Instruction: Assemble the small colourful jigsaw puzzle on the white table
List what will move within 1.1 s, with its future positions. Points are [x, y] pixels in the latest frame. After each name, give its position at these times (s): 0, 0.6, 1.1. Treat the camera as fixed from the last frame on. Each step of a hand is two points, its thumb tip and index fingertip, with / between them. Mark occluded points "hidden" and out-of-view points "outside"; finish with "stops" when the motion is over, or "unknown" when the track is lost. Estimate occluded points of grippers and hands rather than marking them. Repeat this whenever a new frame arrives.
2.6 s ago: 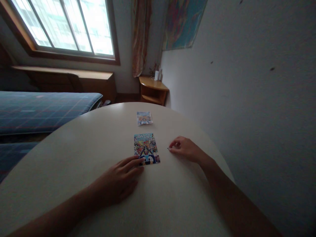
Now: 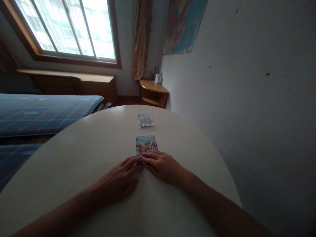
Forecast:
small colourful jigsaw puzzle: [148, 149] [159, 141] [167, 125]
left hand: [135, 179]/[147, 167] [127, 161]/[130, 153] [128, 163]/[133, 150]
right hand: [145, 166]/[140, 160] [150, 163]/[148, 151] [158, 138]/[159, 132]

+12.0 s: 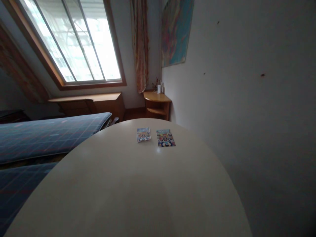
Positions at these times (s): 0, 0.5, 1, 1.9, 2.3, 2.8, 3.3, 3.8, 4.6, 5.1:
small colourful jigsaw puzzle: [166, 138] [166, 138] [166, 138] [146, 173] [145, 174] [142, 181] [139, 182] [139, 183] [137, 187] [137, 186]

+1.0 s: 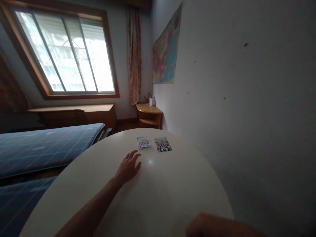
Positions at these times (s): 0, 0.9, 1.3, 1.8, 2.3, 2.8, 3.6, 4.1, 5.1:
small colourful jigsaw puzzle: [163, 144] [149, 176] [148, 177] [145, 184] [144, 185] [143, 186] [142, 189] stops
left hand: [139, 163]/[141, 157] [144, 168]/[146, 158] [144, 187]/[144, 163] [141, 179]/[142, 165] [137, 172]/[139, 165] [139, 177]/[142, 168] [141, 174]/[142, 169] [140, 169]/[140, 167] [136, 190]/[136, 174]

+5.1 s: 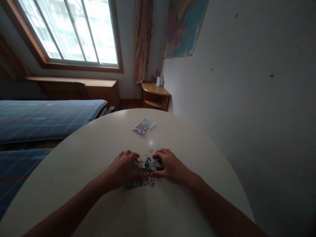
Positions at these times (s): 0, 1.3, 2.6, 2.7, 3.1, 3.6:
left hand: [140, 175]/[140, 158] [143, 157]/[141, 152] [145, 154]/[144, 156] [144, 154]/[143, 156] [144, 157]/[144, 159] [146, 159]/[147, 156]
right hand: [150, 177]/[151, 158] [153, 155]/[150, 152] [148, 166]/[145, 162] [148, 165]/[146, 163] [149, 162]/[146, 162] [149, 161]/[147, 161]

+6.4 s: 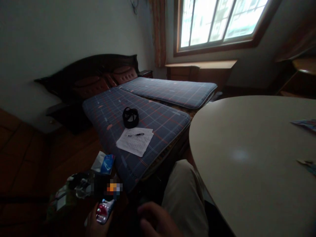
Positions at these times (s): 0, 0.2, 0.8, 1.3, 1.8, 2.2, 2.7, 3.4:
smartphone: [107, 204] [110, 197] [116, 189] [118, 179] [136, 175] [160, 192] [171, 201] [173, 204]
left hand: [110, 209]/[99, 203] [112, 204]/[100, 198] [120, 203]/[103, 196] [115, 212]/[117, 212] [117, 192]/[107, 185] [139, 184]/[146, 174] [153, 190]/[155, 179] [152, 190]/[156, 180]
right hand: [141, 226]/[137, 215] [121, 197]/[126, 189] [110, 198]/[115, 184] [118, 180]/[122, 170] [132, 190]/[136, 166] [161, 216]/[157, 177] [182, 201]/[169, 184] [187, 199]/[171, 186]

